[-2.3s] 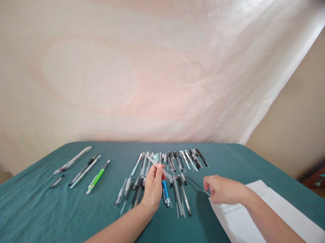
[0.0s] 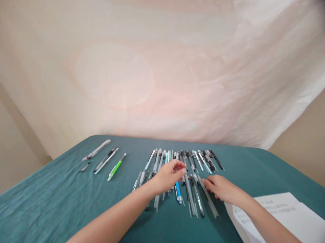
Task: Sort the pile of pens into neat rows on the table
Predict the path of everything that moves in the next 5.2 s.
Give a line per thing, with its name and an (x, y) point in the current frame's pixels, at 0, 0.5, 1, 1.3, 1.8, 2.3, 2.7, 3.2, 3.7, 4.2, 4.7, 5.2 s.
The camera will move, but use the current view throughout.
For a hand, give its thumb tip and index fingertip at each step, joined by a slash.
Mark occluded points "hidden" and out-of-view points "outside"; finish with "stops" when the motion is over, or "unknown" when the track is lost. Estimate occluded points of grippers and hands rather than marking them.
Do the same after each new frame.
bright green pen: (116, 167) (119, 162) (122, 157) (158, 159) (205, 181) (200, 183) stops
grey pen grip section: (123, 157) (136, 152) (152, 147) (163, 144) (208, 162) (210, 171) (212, 170) stops
left hand: (186, 171)/(186, 168) (127, 155)/(125, 153) (129, 154)/(129, 157) (162, 146)/(162, 146) (204, 162)/(202, 164) (209, 177)/(203, 178) (206, 173)/(204, 181) (206, 175)/(201, 178) (202, 169)/(208, 182) stops
right hand: (203, 179)/(209, 190) (217, 186)/(224, 198) (230, 184)/(238, 195) (236, 171)/(244, 181) (217, 158)/(212, 165) (210, 163)/(212, 173) (212, 163)/(210, 169) (213, 162)/(213, 171) (213, 165)/(207, 163) (211, 166)/(208, 166) stops

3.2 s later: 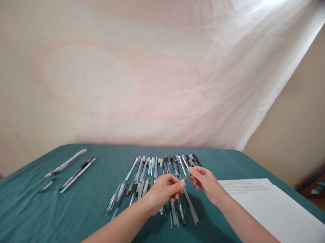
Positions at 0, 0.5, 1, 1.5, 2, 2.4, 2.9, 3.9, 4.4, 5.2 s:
bright green pen: (175, 190) (175, 192) (175, 191) (175, 192) (176, 192) (174, 191) (175, 197) (173, 192) (173, 196) (171, 196)
grey pen grip section: (187, 178) (186, 176) (186, 176) (186, 176) (187, 176) (187, 175) (196, 168) (184, 181) hidden hidden
left hand: (185, 183)/(181, 187) (181, 177)/(187, 190) (181, 178)/(186, 190) (181, 179)/(187, 191) (181, 178)/(187, 191) (180, 178)/(186, 189) (183, 182)/(189, 187) (179, 178)/(182, 181) (182, 182)/(183, 185) (182, 183)/(181, 186)
right hand: (192, 169)/(192, 177) (191, 171)/(187, 170) (190, 172)/(188, 173) (190, 172)/(187, 171) (189, 172)/(187, 173) (192, 172)/(187, 169) (201, 163)/(197, 160) (186, 182)/(187, 179) (189, 174)/(184, 173) (188, 186)/(188, 186)

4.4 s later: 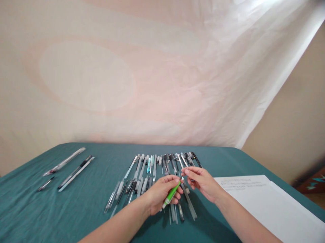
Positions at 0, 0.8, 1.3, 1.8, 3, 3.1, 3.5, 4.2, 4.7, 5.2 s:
bright green pen: (172, 194) (169, 194) (170, 195) (171, 191) (195, 191) (195, 191) stops
white pen with pale blue end: (77, 174) (77, 174) (77, 174) (77, 174) (77, 174) (77, 174) (77, 174) (73, 175) (95, 161) (164, 187)
left hand: (180, 179)/(182, 182) (180, 180)/(179, 184) (181, 179)/(182, 186) (177, 179)/(181, 175) (173, 170)/(175, 165) (171, 167)/(173, 163) (161, 156)/(162, 152) (88, 162)/(87, 162) (111, 150)/(111, 150) (174, 166)/(177, 168)
right hand: (187, 171)/(182, 171) (187, 183)/(187, 184) (185, 173)/(181, 175) (188, 182)/(190, 183) (194, 187)/(193, 185) (193, 187)/(193, 185) (188, 184)/(192, 188) (189, 181)/(196, 191) (191, 179)/(197, 187) (193, 168)/(189, 167)

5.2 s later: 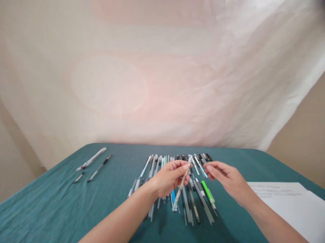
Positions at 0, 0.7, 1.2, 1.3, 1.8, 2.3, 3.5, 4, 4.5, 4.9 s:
white pen with pale blue end: (181, 186) (198, 202) (195, 206) (196, 207) (196, 201) (199, 202) (199, 203) (200, 200) (202, 199) (202, 199)
clear pen cap: (190, 164) (200, 177) (200, 177) (203, 171) (209, 180) (210, 183) hidden hidden hidden hidden
left hand: (189, 166)/(192, 168) (202, 180)/(205, 186) (202, 182)/(205, 188) (202, 182)/(205, 187) (197, 181)/(199, 180) (198, 181)/(200, 183) (199, 181)/(202, 188) (204, 186)/(203, 192) (201, 184)/(205, 191) (201, 183)/(206, 191)
right hand: (208, 169)/(204, 167) (201, 173)/(199, 179) (201, 171)/(200, 180) (205, 167)/(202, 174) (207, 178)/(209, 178) (207, 181)/(210, 183) (205, 171)/(205, 178) (203, 173)/(204, 178) (203, 172)/(202, 177) (204, 170)/(199, 174)

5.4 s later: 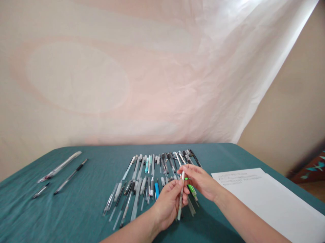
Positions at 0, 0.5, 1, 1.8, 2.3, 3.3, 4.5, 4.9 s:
white pen with pale blue end: (181, 196) (181, 196) (181, 196) (181, 196) (181, 196) (181, 196) (181, 195) (185, 189)
right hand: (184, 168)/(181, 172) (184, 170)/(182, 171) (188, 165)/(183, 166) (196, 185)/(201, 190) (194, 189)/(200, 193) (187, 171)/(183, 173) (192, 173)/(195, 179) (184, 187)/(185, 189)

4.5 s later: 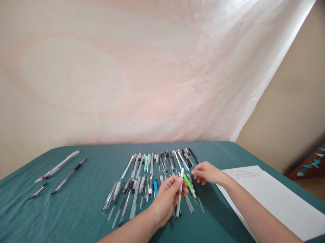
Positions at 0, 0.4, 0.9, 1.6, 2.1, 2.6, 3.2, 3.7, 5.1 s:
white pen with pale blue end: (180, 193) (184, 187) (204, 187) (201, 192) stops
clear pen with black grip: (69, 176) (69, 176) (69, 176) (69, 176) (69, 176) (110, 186) (186, 203) (183, 207) (186, 207)
left hand: (181, 178)/(185, 184) (180, 176)/(183, 181) (177, 175)/(178, 174) (171, 167)/(173, 170) (100, 162)/(98, 158) unknown
right hand: (191, 171)/(194, 177) (182, 185)/(183, 186) (199, 182)/(203, 185) (195, 181)/(202, 188) (200, 177)/(207, 185) (211, 181)/(209, 180) (209, 177)/(205, 180) (188, 173)/(188, 184) (197, 171)/(195, 173)

